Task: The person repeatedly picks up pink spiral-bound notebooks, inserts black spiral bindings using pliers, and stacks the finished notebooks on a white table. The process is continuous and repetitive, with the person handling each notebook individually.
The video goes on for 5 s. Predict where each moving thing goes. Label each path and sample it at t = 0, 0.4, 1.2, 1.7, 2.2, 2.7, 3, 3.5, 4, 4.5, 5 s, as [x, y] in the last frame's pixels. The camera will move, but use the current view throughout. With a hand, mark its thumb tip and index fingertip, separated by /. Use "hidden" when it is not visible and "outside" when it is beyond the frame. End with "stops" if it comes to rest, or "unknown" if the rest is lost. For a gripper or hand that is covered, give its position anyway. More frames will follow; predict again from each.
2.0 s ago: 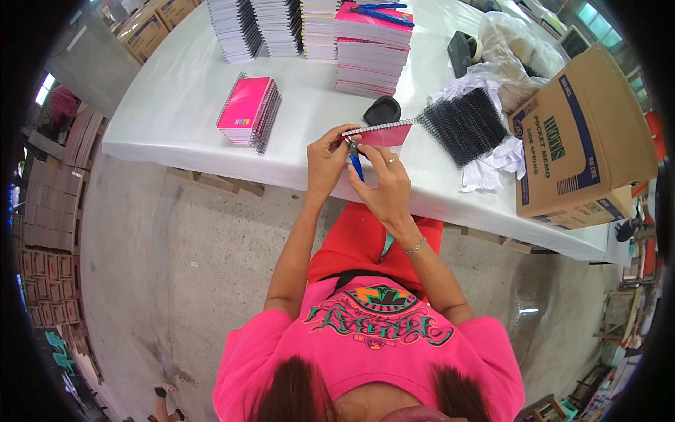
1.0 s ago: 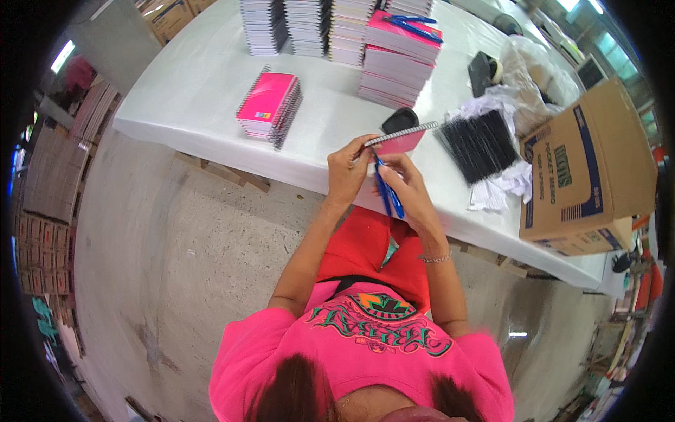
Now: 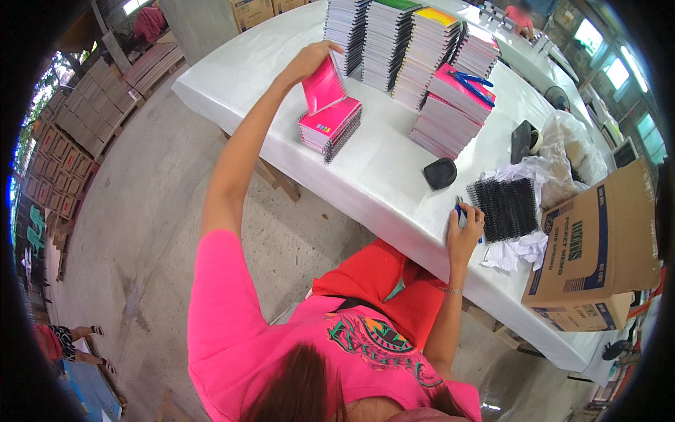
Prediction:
pink spiral notebook: [324, 84] [331, 111] [337, 112] stops
blue-handled pliers: [470, 84] [470, 84] [470, 84] [470, 84] [470, 84] [470, 84] [470, 83] [487, 82] [506, 85] [504, 83] [476, 87]
pink notebook: [463, 91] [463, 91] [463, 91] [463, 91] [463, 91] [463, 91] [463, 88] [464, 88] [462, 88] [457, 79] [434, 93]
left hand: [328, 50]/[341, 50] [355, 89]/[363, 93] [354, 100]/[351, 89] [352, 100]/[352, 91] [365, 87]/[362, 76] [449, 76]/[435, 85] [452, 80]/[438, 87] [449, 83]/[433, 86] [445, 81]/[429, 88] [440, 69]/[427, 67] [418, 76]/[413, 68]
right hand: [455, 213]/[463, 205] [455, 213]/[463, 206] [457, 213]/[464, 206] [456, 213]/[463, 206] [454, 213]/[462, 206] [500, 124]/[501, 118] [480, 97]/[485, 94] [497, 102]/[500, 99] [509, 105]/[511, 104] [507, 102]/[509, 101] [486, 102]/[493, 94]

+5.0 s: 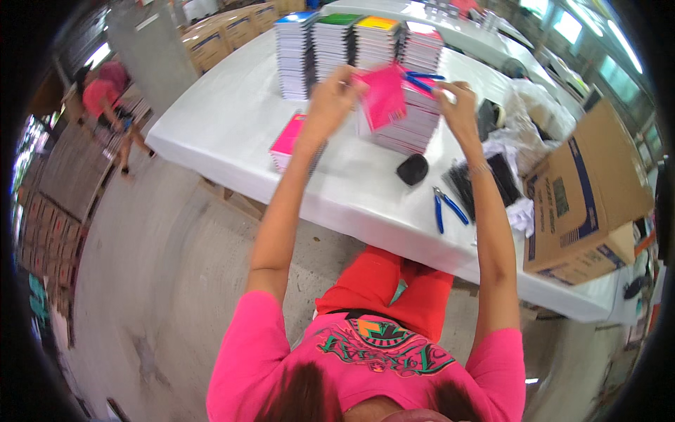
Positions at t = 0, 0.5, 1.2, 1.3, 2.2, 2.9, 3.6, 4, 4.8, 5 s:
pink notebook: [381, 97] [417, 205] [402, 194] [402, 194] [396, 194] stops
black spiral coil: hidden hidden hidden hidden [477, 208] [500, 197] [452, 206] [449, 205] [438, 203] [438, 199]
left hand: [362, 85]/[357, 78] [404, 199]/[410, 192] [391, 193]/[402, 182] [390, 193]/[401, 182] [428, 205]/[408, 188] [425, 206]/[411, 192] [425, 207]/[417, 193] [428, 207]/[416, 195] [420, 202]/[417, 191] [421, 201]/[417, 188]
right hand: [434, 91]/[438, 82] [416, 209]/[419, 196] [406, 202]/[418, 191] [406, 201]/[420, 188] [472, 203]/[476, 202] [497, 190]/[499, 189] [439, 206]/[438, 195] [440, 204]/[436, 196] [435, 197]/[437, 195] [433, 195]/[436, 193]

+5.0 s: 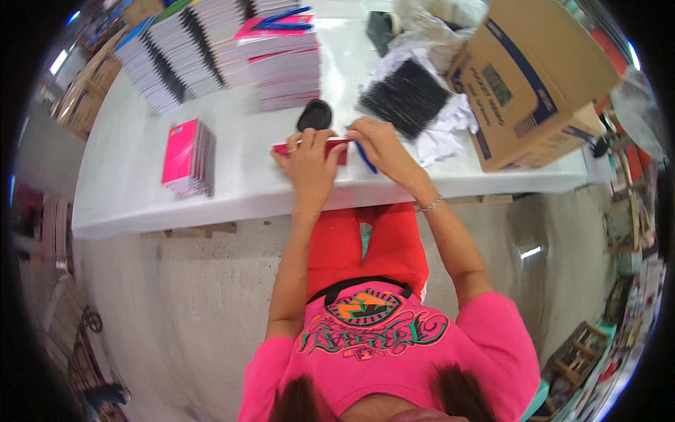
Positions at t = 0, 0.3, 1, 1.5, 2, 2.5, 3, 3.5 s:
pink notebook: [312, 152] [314, 152] [288, 151] [279, 164] [275, 165] [275, 165] [294, 164] [300, 162]
black rubber pad: [314, 116] [314, 116] [310, 117] [333, 136] [314, 138] [316, 130] [323, 140] [306, 141]
black spiral coil: [359, 137] [357, 136] [333, 150] [322, 166] [312, 172] [299, 167] [312, 164] [311, 159]
left hand: [342, 147]/[331, 135] [334, 145]/[330, 129] [286, 149]/[266, 137] [291, 163]/[258, 143] [286, 165]/[256, 144] [286, 164]/[255, 130] [306, 170]/[268, 128] [309, 168]/[272, 128]
right hand: [351, 136]/[354, 131] [351, 137]/[352, 132] [308, 145]/[308, 120] [352, 127]/[344, 134] [324, 151]/[320, 144] [319, 150]/[319, 141] [321, 157]/[327, 138] [318, 146]/[319, 142]

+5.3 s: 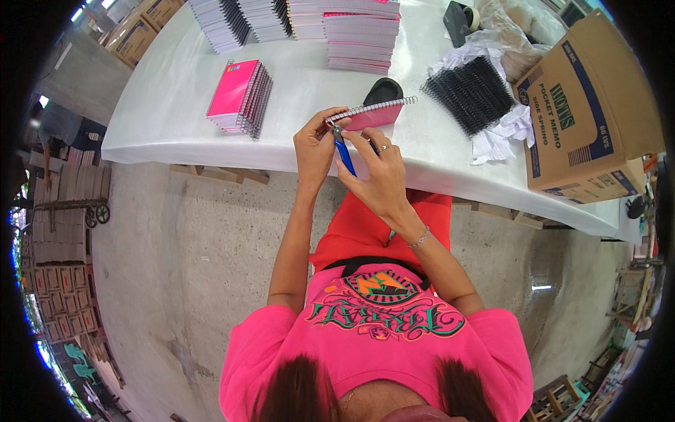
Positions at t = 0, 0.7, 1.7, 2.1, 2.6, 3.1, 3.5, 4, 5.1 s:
blue-handled cutters: [347, 150] [351, 162] [427, 126] [423, 119] [433, 119] stops
pink notebook: [370, 116] [371, 115] [232, 87] stops
pink notebook: outside outside outside outside outside outside outside outside [361, 97]
black spiral coil: [372, 108] [373, 105] [249, 87] stops
left hand: [339, 124]/[344, 108] [337, 129]/[343, 110] [210, 96]/[208, 100] [218, 76]/[198, 78] outside/[326, 5] outside/[323, 4] outside/[313, 2] outside [357, 87]/[365, 69]
right hand: [344, 164]/[350, 133] [355, 146]/[340, 144] [425, 128]/[429, 112] [424, 103]/[428, 89] outside outside outside outside [371, 103]/[373, 57]

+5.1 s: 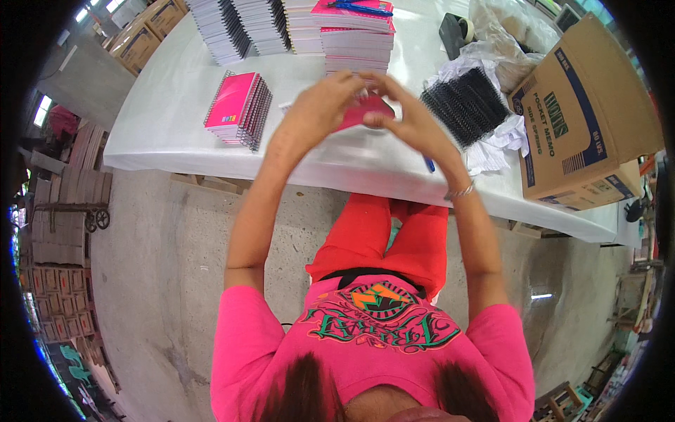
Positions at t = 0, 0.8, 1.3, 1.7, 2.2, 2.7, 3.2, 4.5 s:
pink notebook: [356, 111] [371, 134] [357, 138] [358, 137] [359, 138] [360, 136] [363, 135] [355, 127]
black spiral coil: hidden hidden hidden [478, 132] [478, 117] [421, 142] [419, 143] [406, 122]
left hand: [353, 101]/[361, 84] [355, 128]/[372, 109] [360, 143]/[377, 127] [398, 149]/[379, 129] [397, 146]/[379, 131] [395, 146]/[382, 129] [395, 143]/[381, 128] [354, 122]/[345, 104]
right hand: [366, 117]/[369, 72] [381, 142]/[390, 127] [459, 134]/[466, 125] [466, 125]/[472, 120] [478, 110]/[475, 102] [410, 142]/[409, 133] [411, 140]/[409, 137] [396, 124]/[395, 118]

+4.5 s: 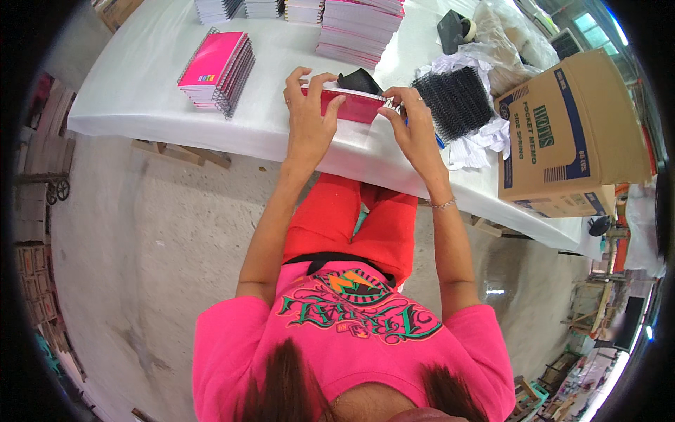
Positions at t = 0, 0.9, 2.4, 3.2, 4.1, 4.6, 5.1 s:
pink notebook: [344, 104] [334, 112] [325, 115] [337, 114] [338, 117] stops
black rubber pad: [360, 82] [360, 82] [375, 113] [371, 105] [366, 96] [352, 88] [346, 92]
black spiral coil: [397, 107] [386, 108] [381, 141] [371, 128] [356, 119] [361, 117] [355, 113]
left hand: [342, 98]/[335, 78] [342, 113]/[322, 92] [338, 120]/[316, 87] [348, 127]/[322, 71] stops
right hand: [386, 107]/[386, 101] [369, 106]/[373, 101] [381, 124]/[376, 115] [382, 116]/[376, 113] [359, 100]/[370, 97] [356, 85]/[354, 90] [350, 97]/[350, 94]

